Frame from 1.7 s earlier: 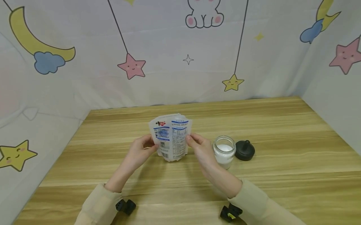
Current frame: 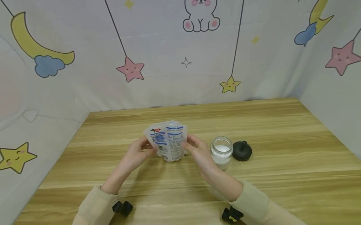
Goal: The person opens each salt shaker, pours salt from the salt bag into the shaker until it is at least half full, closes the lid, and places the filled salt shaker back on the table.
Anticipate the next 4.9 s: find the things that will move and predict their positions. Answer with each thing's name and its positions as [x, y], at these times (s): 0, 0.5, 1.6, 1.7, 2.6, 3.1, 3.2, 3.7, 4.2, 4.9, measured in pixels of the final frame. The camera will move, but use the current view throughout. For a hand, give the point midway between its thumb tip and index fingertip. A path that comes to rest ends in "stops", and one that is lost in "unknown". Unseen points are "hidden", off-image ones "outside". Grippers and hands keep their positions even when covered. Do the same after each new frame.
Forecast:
left hand: [155, 143] [154, 138] [150, 127] [149, 127] [155, 125] [164, 127] [166, 128] [180, 133] [191, 136] [202, 143]
right hand: [179, 138] [180, 137] [188, 128] [189, 127] [198, 124] [204, 122] [205, 122] [211, 123] [216, 127] [222, 136]

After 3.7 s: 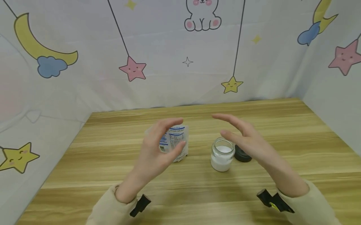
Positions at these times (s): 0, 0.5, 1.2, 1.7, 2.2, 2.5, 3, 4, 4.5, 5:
black shaker lid: [243, 154] [243, 154] [243, 154] [243, 154] [243, 154] [243, 154] [243, 154] [243, 149] stops
left hand: [181, 131] [192, 135] [203, 142] [207, 145] [213, 146] [215, 147] [218, 147] [222, 151] stops
right hand: [212, 122] [217, 127] [223, 135] [229, 139] [231, 142] [233, 144] [234, 147] [234, 151] [234, 152] [236, 149]

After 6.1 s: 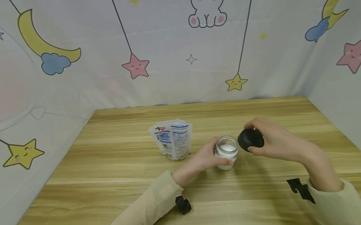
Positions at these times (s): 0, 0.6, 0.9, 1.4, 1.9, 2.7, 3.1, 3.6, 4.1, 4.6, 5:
black shaker lid: [250, 140] [238, 139] [235, 140] [231, 141] stops
right hand: [242, 139] [231, 137] [228, 138] [224, 140] [222, 139] [220, 141] [221, 143] [221, 140] [222, 141] stops

